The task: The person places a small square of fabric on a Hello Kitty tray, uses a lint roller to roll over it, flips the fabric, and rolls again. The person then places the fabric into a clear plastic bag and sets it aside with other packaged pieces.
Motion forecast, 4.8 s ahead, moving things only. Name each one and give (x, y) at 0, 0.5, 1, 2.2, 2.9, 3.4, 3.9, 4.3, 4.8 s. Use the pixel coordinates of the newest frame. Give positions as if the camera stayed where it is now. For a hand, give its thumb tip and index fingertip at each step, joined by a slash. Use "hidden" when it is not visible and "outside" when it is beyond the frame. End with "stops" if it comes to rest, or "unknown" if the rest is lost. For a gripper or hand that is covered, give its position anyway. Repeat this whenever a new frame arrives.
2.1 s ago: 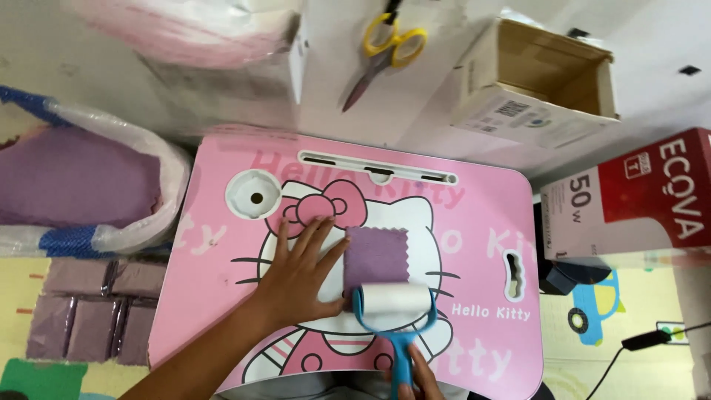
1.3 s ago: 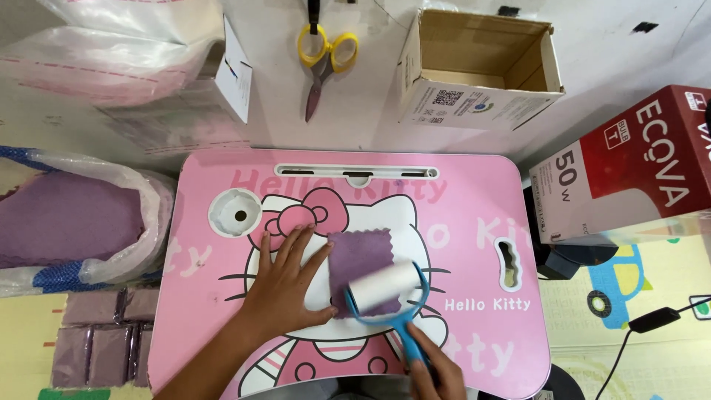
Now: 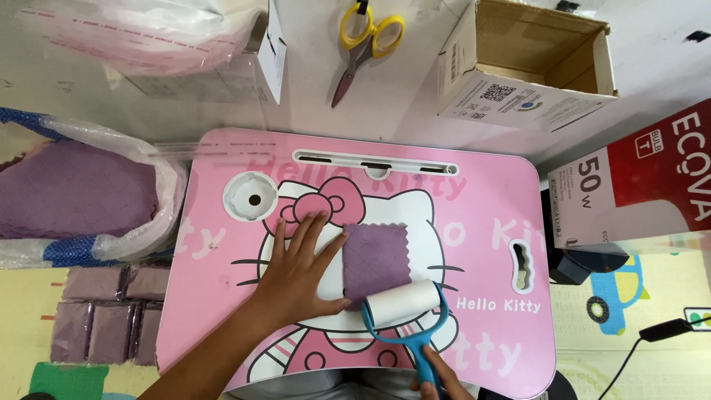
blue lint roller: (411, 329) (389, 242) (415, 330) (436, 328) outside outside (551, 26) (554, 36) (569, 55)
left hand: (349, 304)/(347, 231) (347, 304)/(343, 235) (348, 305)/(345, 230) (350, 305)/(345, 230) (347, 300)/(340, 237) (346, 298)/(338, 236) (347, 296)/(341, 233) (342, 261)/(337, 218) (351, 244)/(340, 219)
right hand: (424, 378)/(427, 347) (394, 283)/(402, 249) (433, 379)/(434, 344) (477, 377)/(468, 340) outside outside/(646, 13) (613, 26)/(591, 55) (604, 45)/(564, 57) (465, 205)/(431, 192)

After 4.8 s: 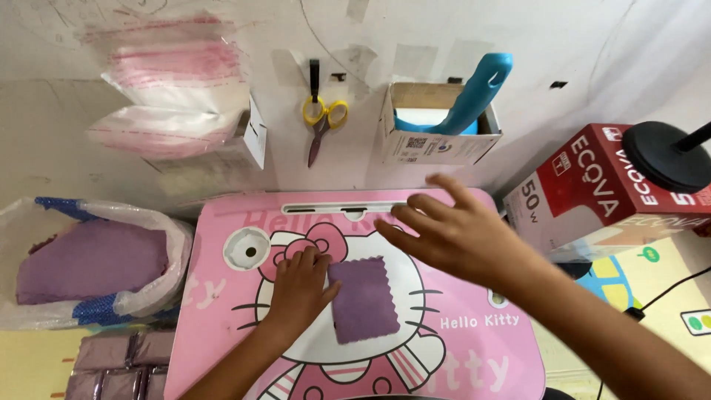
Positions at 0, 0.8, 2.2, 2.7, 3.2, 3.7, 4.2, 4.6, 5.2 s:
blue lint roller: (458, 109) (458, 109) (458, 109) (458, 109) (458, 109) (458, 109) (458, 109) (458, 109) (443, 90)
small purple fabric square: (363, 299) (359, 291) (362, 302) (361, 302) (360, 302) (359, 298) (348, 286) stops
left hand: (337, 282)/(325, 260) (335, 268)/(339, 258) (331, 311)/(338, 312) (334, 316)/(337, 319) (320, 320)/(334, 318) (318, 314)/(327, 307) (308, 279)/(323, 261) (317, 279)/(324, 261) (311, 281)/(322, 265)
right hand: (411, 227)/(379, 219) (372, 261)/(373, 253) (383, 312)/(383, 309) (384, 316)/(381, 312) (394, 313)/(385, 307) (392, 343)/(380, 314) (346, 358)/(340, 319) (399, 250)/(378, 236) (474, 83)/(463, 105)

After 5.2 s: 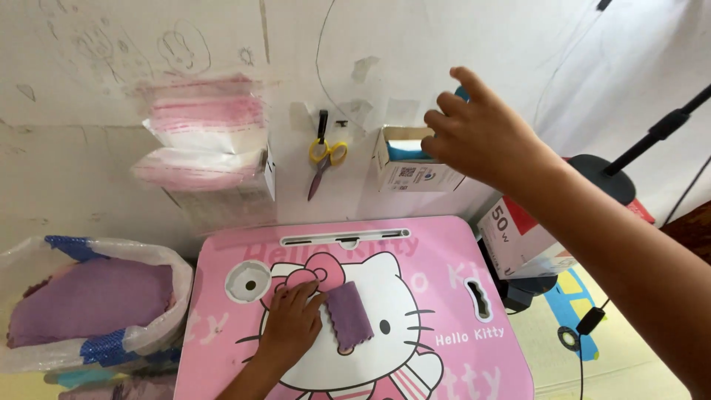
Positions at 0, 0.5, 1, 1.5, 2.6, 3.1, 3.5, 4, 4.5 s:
blue lint roller: (431, 136) (479, 168) (381, 314) (393, 352) (394, 319) (366, 316) (399, 354) (370, 322) (398, 350)
right hand: (456, 130)/(449, 146) (515, 199)/(517, 170) (405, 334)/(395, 310) (415, 378)/(410, 349) (418, 324)/(403, 305) (388, 322)/(374, 301) (413, 374)/(412, 345) (388, 350)/(386, 320) (418, 371)/(413, 341)

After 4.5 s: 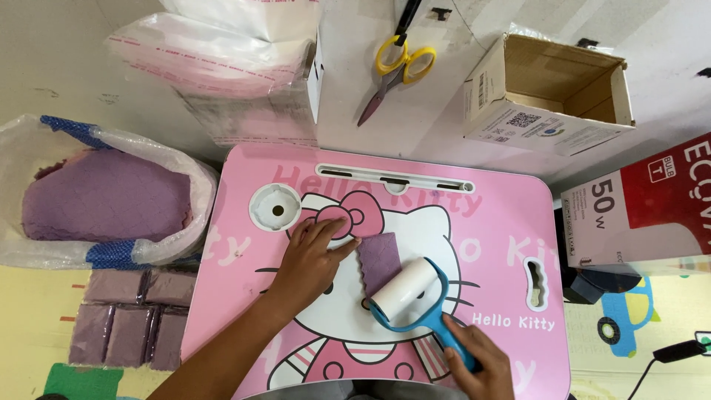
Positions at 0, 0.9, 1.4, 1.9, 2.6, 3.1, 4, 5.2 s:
blue lint roller: (424, 312) (424, 310) (398, 266) (428, 310) (410, 286) (452, 330) (493, 315) (404, 279)
small purple fabric square: (380, 262) (380, 262) (380, 262) (380, 262) (380, 262) (380, 262) (416, 269) (388, 274)
left hand: (329, 251)/(357, 240) (326, 254)/(356, 240) (330, 254)/(355, 242) (329, 250)/(358, 240) (324, 253)/(356, 241) (354, 253)/(379, 238) (391, 255)/(402, 259) (332, 259)/(356, 250)
right hand: (445, 348)/(446, 314) (445, 346)/(446, 311) (414, 305)/(417, 274) (448, 343)/(447, 308) (437, 317)/(430, 284) (474, 371)/(477, 339) (504, 361)/(511, 334) (432, 306)/(423, 278)

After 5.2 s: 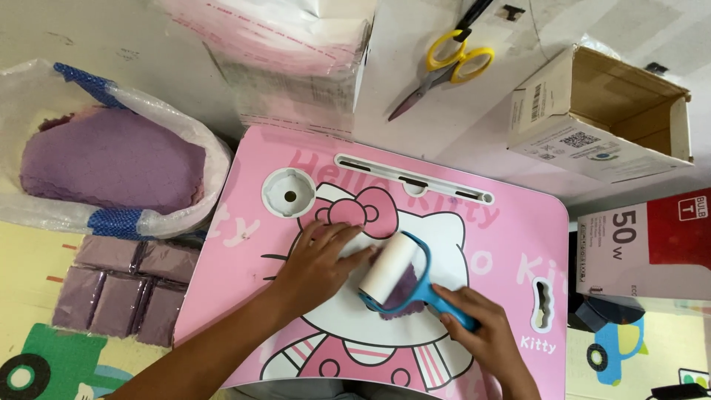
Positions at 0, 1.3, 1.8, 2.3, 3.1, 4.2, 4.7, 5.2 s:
blue lint roller: (414, 284) (435, 335) (401, 281) (439, 314) (417, 302) (443, 318) (419, 294) (436, 341)
right hand: (441, 316)/(435, 286) (454, 376)/(460, 342) (438, 305)/(424, 278) (465, 348)/(463, 312) (428, 348)/(440, 317) (467, 356)/(467, 321) (433, 337)/(442, 305) (453, 383)/(461, 353)

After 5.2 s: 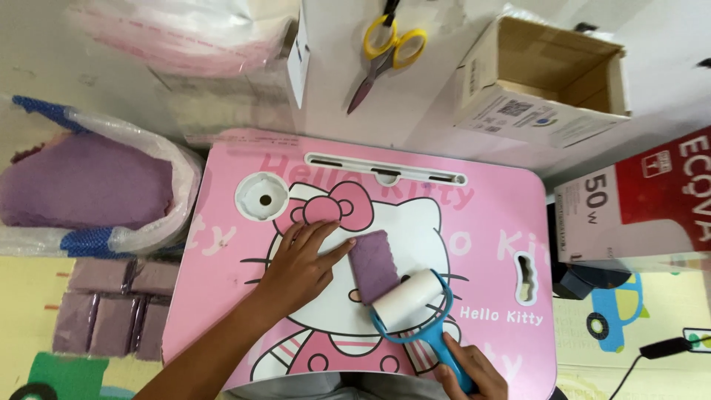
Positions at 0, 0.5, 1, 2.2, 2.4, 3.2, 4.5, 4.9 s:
blue lint roller: (423, 326) (592, 190) (651, 31) (587, 71) stops
clear plastic bag: hidden hidden hidden hidden hidden (246, 105) (230, 112) (222, 111)
left hand: (324, 261)/(352, 241) (327, 263)/(356, 243) (327, 262)/(356, 245) (305, 224)/(303, 204) (243, 183)/(219, 165) (200, 123)/(190, 118) (163, 144)/(149, 115) (139, 117)/(108, 108)
right hand: (440, 364)/(445, 334) (641, 295)/(656, 260) outside/(673, 61) (512, 201)/(461, 191) (450, 246)/(424, 231) (406, 262)/(386, 257) stops

